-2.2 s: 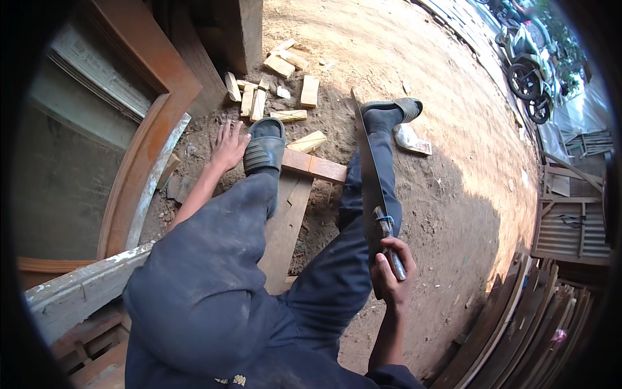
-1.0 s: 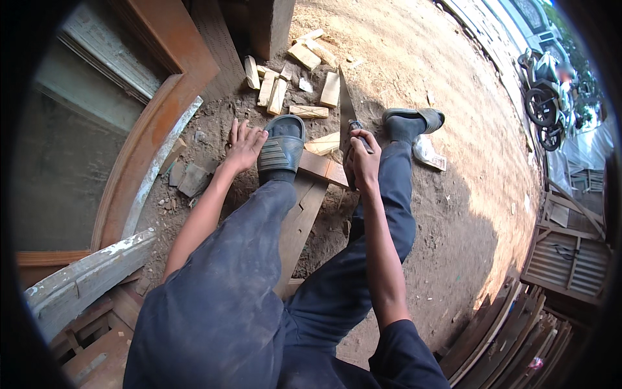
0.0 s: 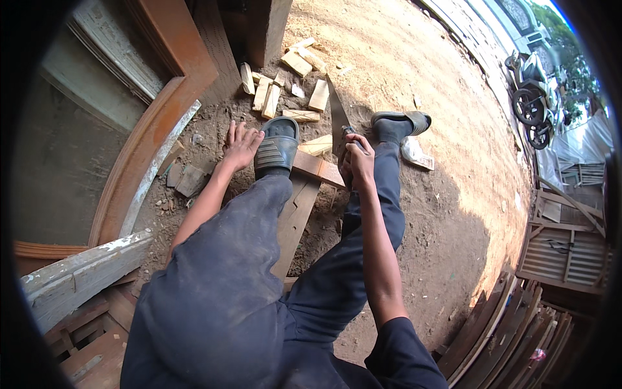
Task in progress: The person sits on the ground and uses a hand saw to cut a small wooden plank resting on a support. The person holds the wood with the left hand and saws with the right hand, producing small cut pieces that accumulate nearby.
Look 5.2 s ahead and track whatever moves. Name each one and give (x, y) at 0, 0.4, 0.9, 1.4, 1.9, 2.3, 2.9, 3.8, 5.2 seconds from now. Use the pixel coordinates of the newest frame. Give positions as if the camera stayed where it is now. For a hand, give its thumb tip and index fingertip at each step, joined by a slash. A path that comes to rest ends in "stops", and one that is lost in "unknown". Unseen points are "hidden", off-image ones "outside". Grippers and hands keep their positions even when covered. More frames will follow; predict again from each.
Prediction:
hand saw: (341, 124) (369, 109) (364, 130) (358, 131) (360, 131) (383, 125) (469, 121) (457, 118) (348, 120)
wide pale wood block: (319, 95) (319, 95) (319, 95) (321, 96) (324, 94) (331, 56) (329, 67) (326, 83) (326, 83)
right hand: (348, 146)/(347, 138) (376, 148)/(373, 139) (380, 169)/(382, 153) (376, 153)/(372, 147) (380, 154)/(377, 149) (413, 172)/(409, 160) (496, 217)/(493, 183) (484, 197)/(477, 169) (357, 134)/(357, 143)

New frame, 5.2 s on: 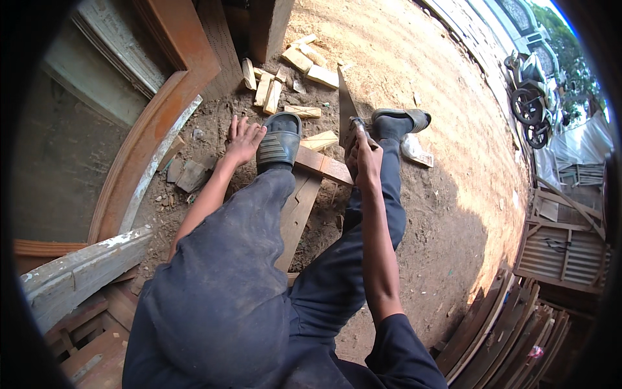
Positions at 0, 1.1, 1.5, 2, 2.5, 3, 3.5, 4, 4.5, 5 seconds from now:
hand saw: (349, 117) (370, 106) (445, 83) (412, 108) (364, 199) (364, 207) (341, 208) (342, 205) (401, 183) (367, 179)
wide pale wood block: (324, 77) (358, 45) (372, 28) outside (347, 101) (356, 125) (329, 143) stops
right hand: (358, 131)/(357, 139) (371, 141)/(367, 152) (435, 140)/(427, 151) (408, 173)/(398, 185) (363, 261)/(359, 274) (359, 262)/(356, 274) (338, 254)/(340, 265) (341, 251)/(341, 262) (389, 247)/(382, 255) (353, 228)/(349, 237)

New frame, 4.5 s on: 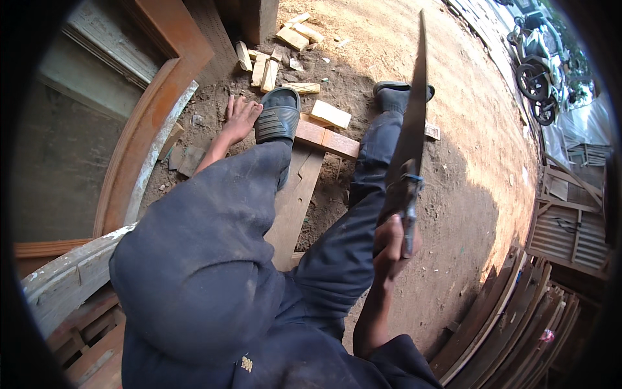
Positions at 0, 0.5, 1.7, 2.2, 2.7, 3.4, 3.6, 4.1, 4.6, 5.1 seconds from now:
hand saw: (409, 151) (374, 149) (407, 154) (415, 119) (396, 111) (390, 46) (400, 69) (344, 158) (336, 176) (336, 177)
right hand: (399, 220)/(393, 229) (361, 201)/(357, 211) (475, 129)/(452, 140) (455, 77)/(439, 96) (439, 82)/(427, 102) (421, 72)/(407, 75) (441, 87)/(430, 90) (345, 195)/(343, 207) (339, 212)/(338, 220) (335, 214)/(335, 225)

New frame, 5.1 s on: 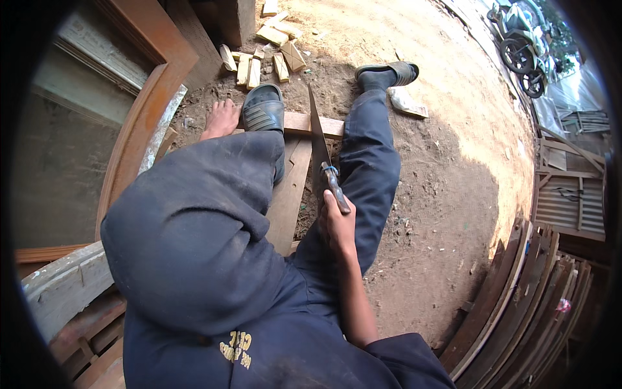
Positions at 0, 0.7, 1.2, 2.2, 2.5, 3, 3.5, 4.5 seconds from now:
hand saw: (323, 156) (325, 132) (320, 147) (324, 174) (328, 143) (325, 175) (325, 137) (322, 149)
right hand: (327, 192)/(328, 203) (327, 167)/(329, 176) (323, 184)/(326, 193) (330, 214)/(332, 223) (326, 179)/(329, 186) (329, 216)/(332, 226) (324, 172)/(328, 179) (321, 186)/(321, 197)

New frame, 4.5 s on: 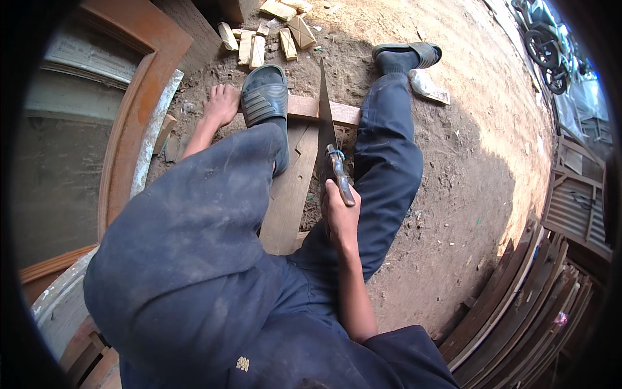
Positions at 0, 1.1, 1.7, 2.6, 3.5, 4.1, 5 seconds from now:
hand saw: (329, 141) (334, 154) (346, 81) (336, 77) (356, 88) (349, 91) (324, 96)
right hand: (328, 183)/(327, 194) (351, 206)/(349, 217) (357, 113)/(359, 127) (346, 113)/(349, 124) (387, 110)/(378, 122) (382, 117)/(375, 129) (363, 117)/(357, 131)

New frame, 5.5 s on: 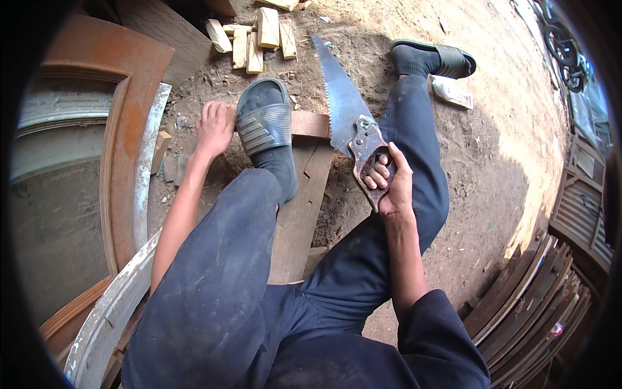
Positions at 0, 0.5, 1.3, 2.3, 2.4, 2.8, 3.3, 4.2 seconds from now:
hand saw: (350, 112) (355, 106) (365, 102) (352, 99) (368, 89) (348, 97) (360, 93) (365, 98)
right hand: (394, 143)/(387, 161) (397, 141)/(388, 158) (404, 134)/(394, 151) (402, 132)/(396, 149) (413, 130)/(405, 147) (399, 131)/(392, 150) (404, 128)/(395, 145) (381, 131)/(378, 146)

